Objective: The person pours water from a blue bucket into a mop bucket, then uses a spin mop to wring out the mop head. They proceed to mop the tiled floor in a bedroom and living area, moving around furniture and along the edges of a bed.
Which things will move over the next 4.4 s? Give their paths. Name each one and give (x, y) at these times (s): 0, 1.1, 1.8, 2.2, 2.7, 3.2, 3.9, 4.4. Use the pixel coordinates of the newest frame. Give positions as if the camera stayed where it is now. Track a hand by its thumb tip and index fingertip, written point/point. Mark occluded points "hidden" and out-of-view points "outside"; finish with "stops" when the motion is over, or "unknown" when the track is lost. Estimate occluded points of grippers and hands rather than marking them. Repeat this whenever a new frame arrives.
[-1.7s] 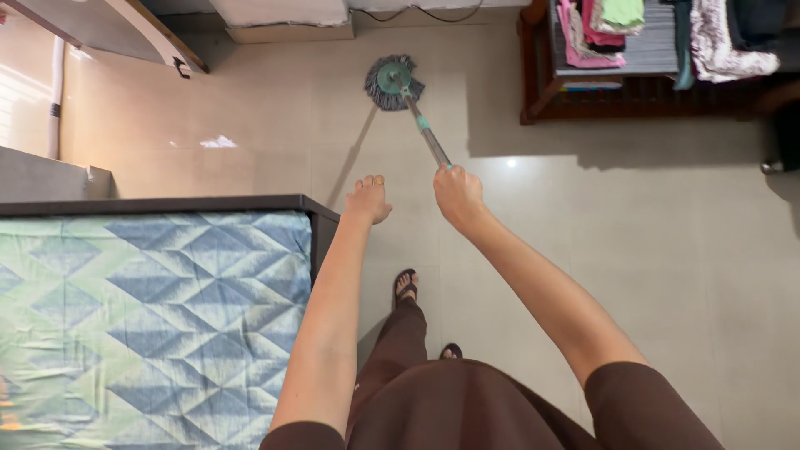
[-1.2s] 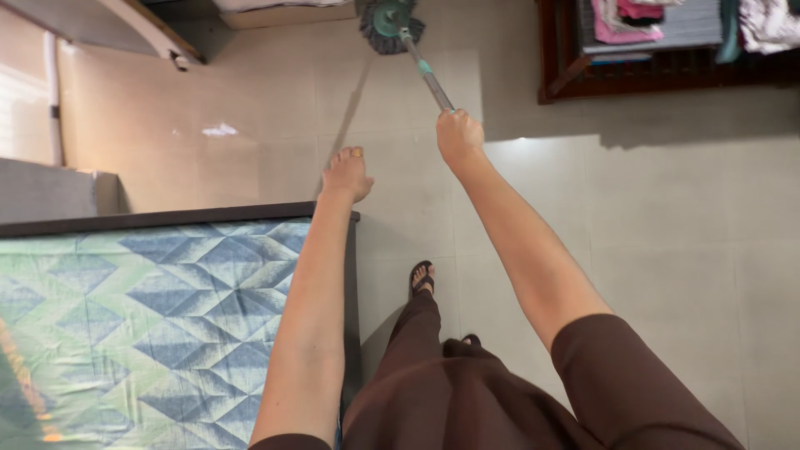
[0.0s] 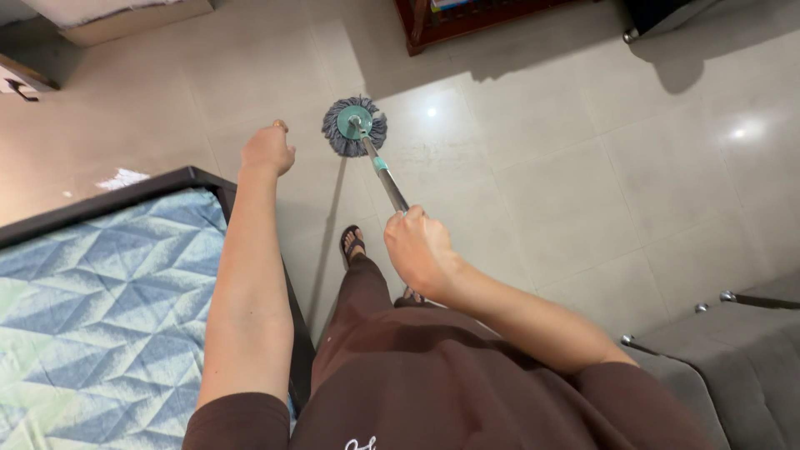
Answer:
teal spin mop with grey head: (380, 164) (334, 3) (444, 168) (433, 122) outside outside (531, 160) (610, 318)
left hand: (294, 150)/(285, 131) (273, 134)/(266, 118) (376, 180)/(378, 167) (375, 154)/(371, 128) (353, 80)/(346, 57) (361, 92)/(353, 72) (473, 218)/(470, 190) (485, 244)/(494, 214)
right hand: (405, 236)/(407, 230) (375, 66)/(373, 55) (492, 214)/(489, 206) (462, 184)/(463, 178) (433, 28)/(432, 13) (429, 37)/(426, 19) (587, 192)/(582, 192) (664, 358)/(656, 357)

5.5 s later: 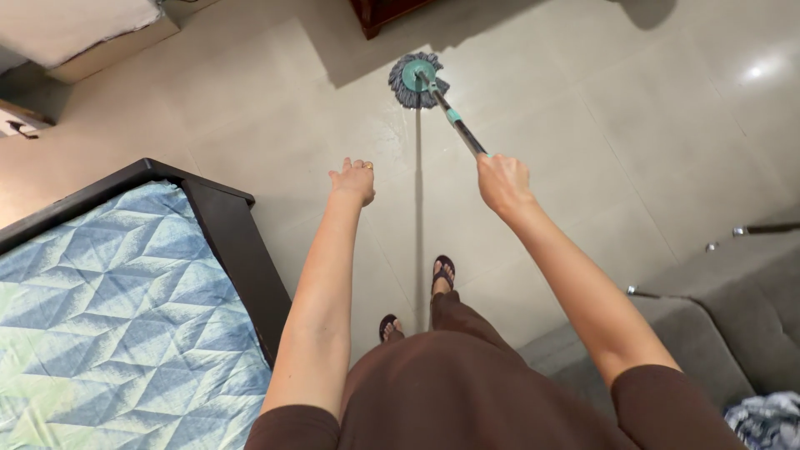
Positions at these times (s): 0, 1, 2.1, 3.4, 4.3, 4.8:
teal spin mop with grey head: (452, 115) (467, 127) (501, 90) (530, 164) (553, 13) outside
left hand: (369, 192)/(367, 168) (377, 204)/(373, 174) (393, 174)/(397, 152) (424, 163)/(427, 139) (460, 93)/(461, 68) (472, 66)/(470, 45)
right hand: (489, 171)/(487, 171) (508, 174)/(507, 174) (522, 157)/(523, 151) (570, 227)/(566, 234) (555, 66)/(556, 65) (572, 13)/(575, 8)

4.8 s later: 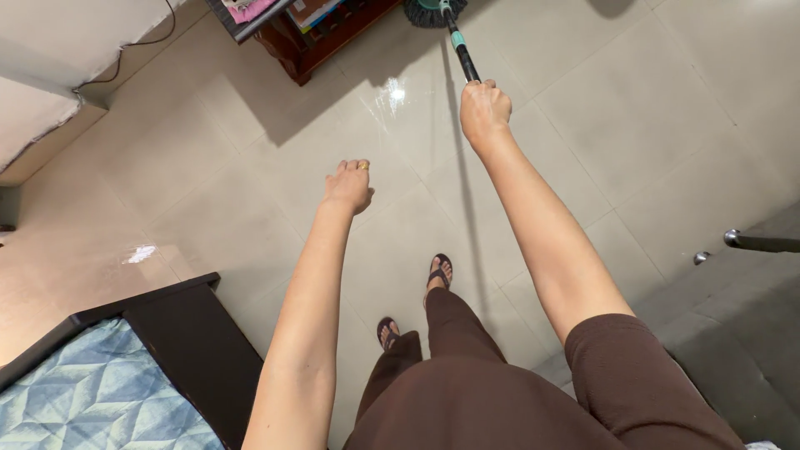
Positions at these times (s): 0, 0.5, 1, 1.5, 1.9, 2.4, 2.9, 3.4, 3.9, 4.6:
teal spin mop with grey head: (458, 40) (466, 123) (438, 305) (470, 180) (512, 6) (517, 6) (514, 143) (489, 261) (542, 98) (602, 29)
left hand: (369, 192)/(365, 164) (378, 220)/(376, 193) (381, 232)/(388, 205) (391, 194)/(398, 163) (406, 119)/(411, 88) (399, 131)/(401, 102) (395, 183)/(400, 159) (413, 199)/(424, 175) (436, 150)/(445, 131) (456, 136)/(458, 113)
right hand: (478, 104)/(481, 96) (502, 180)/(498, 178) (482, 348)/(481, 346) (492, 239)/(491, 237) (535, 70)/(535, 65) (533, 79)/(538, 66) (542, 203)/(541, 200) (496, 317)/(499, 313) (521, 164)/(523, 163) (603, 102)/(601, 97)

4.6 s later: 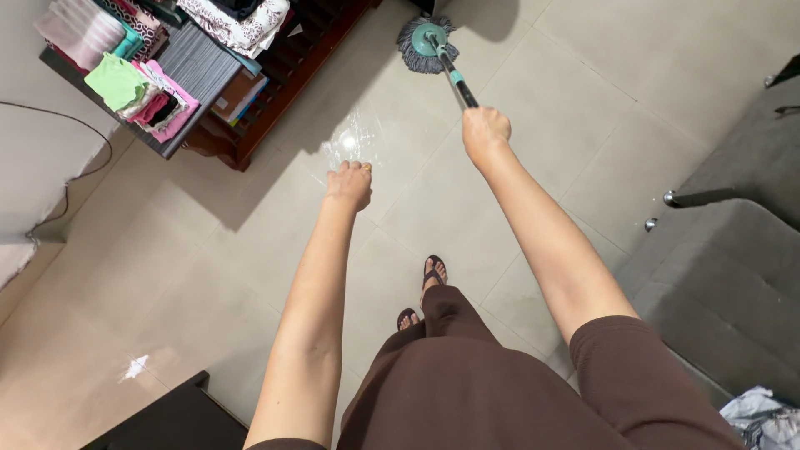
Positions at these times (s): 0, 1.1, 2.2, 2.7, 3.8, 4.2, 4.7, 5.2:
teal spin mop with grey head: (455, 77) (456, 215) outside (567, 89) (588, 52) outside outside (617, 67)
left hand: (367, 192)/(364, 172) (376, 196)/(385, 179) (448, 128)/(443, 110) (440, 155)/(443, 140) (477, 136)/(473, 114) (516, 94)/(506, 76) (514, 122)/(500, 108) (545, 176)/(526, 158)
right hand: (478, 132)/(476, 128) (447, 275)/(447, 272) (559, 60)/(567, 42) (594, 134)/(590, 135) (579, 116)/(575, 114) outside (619, 26)/(624, 8) (661, 106)/(647, 105)

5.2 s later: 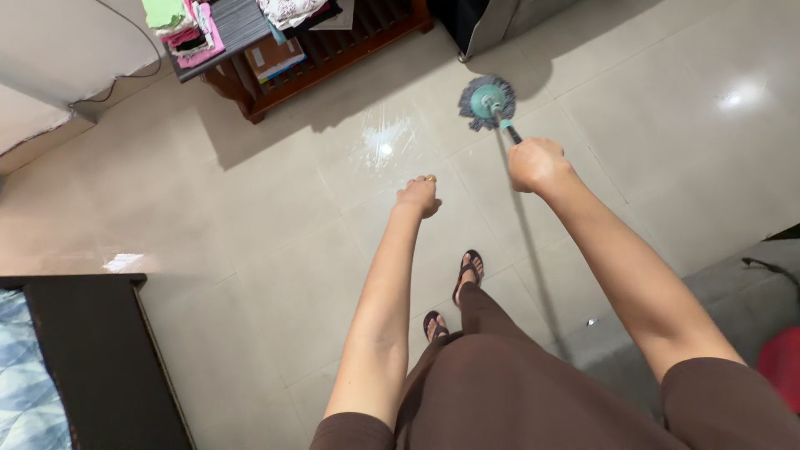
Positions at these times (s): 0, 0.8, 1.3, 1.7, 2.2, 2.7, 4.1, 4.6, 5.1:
teal spin mop with grey head: (505, 125) (472, 206) (497, 182) (399, 193) (206, 250) (140, 266) (280, 264) (153, 304) (187, 300)
left hand: (438, 203)/(432, 184) (517, 205)/(513, 200) (552, 178)/(538, 171) (451, 174)/(443, 171) (276, 262)/(248, 252) (251, 370)/(232, 374) (330, 310)/(316, 297) (264, 376)/(250, 360) (298, 399)/(279, 390)
right hand: (530, 173)/(526, 170) (564, 225)/(590, 219) (623, 181)/(627, 163) (493, 169)/(490, 156) (274, 237)/(279, 235) (207, 268)/(198, 262) (331, 207)/(326, 206) (212, 274)/(207, 273) (257, 278)/(237, 276)

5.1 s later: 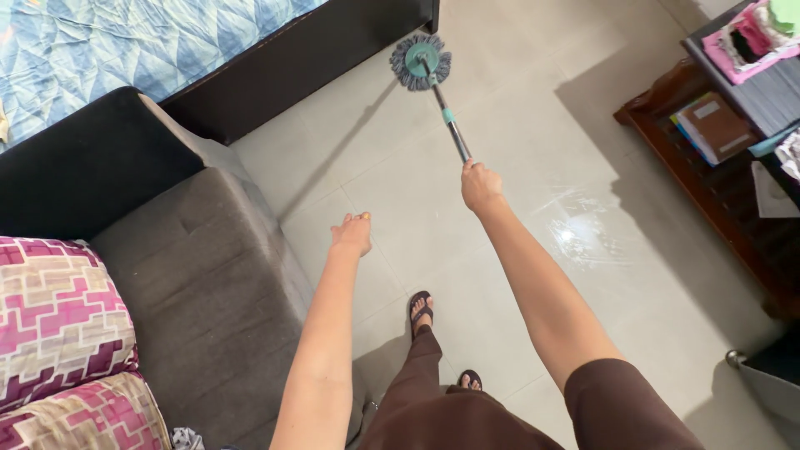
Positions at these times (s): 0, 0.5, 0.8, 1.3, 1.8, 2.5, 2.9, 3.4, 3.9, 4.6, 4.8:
teal spin mop with grey head: (448, 115) (492, 271) (505, 366) (416, 196) (382, 128) (416, 213) (460, 419) (414, 345) (317, 171) (332, 231) (350, 315)
left hand: (360, 242)/(366, 219) (445, 285)/(453, 267) (441, 293)/(449, 276) (361, 248)/(369, 230) (286, 227)/(281, 199) (328, 264)/(342, 248) (366, 316)/(369, 311) (338, 300)/(345, 292) (256, 274)/(263, 266) (289, 320)/(296, 311) (321, 345)/(329, 335)
right hand: (473, 181)/(473, 159) (563, 324)/(555, 312) (595, 443)/(582, 420) (464, 250)/(464, 248) (387, 151)/(387, 147) (447, 272)/(445, 261) outside (507, 409)/(490, 393) (361, 215)/(358, 205) (389, 280)/(382, 265) (424, 356)/(417, 347)

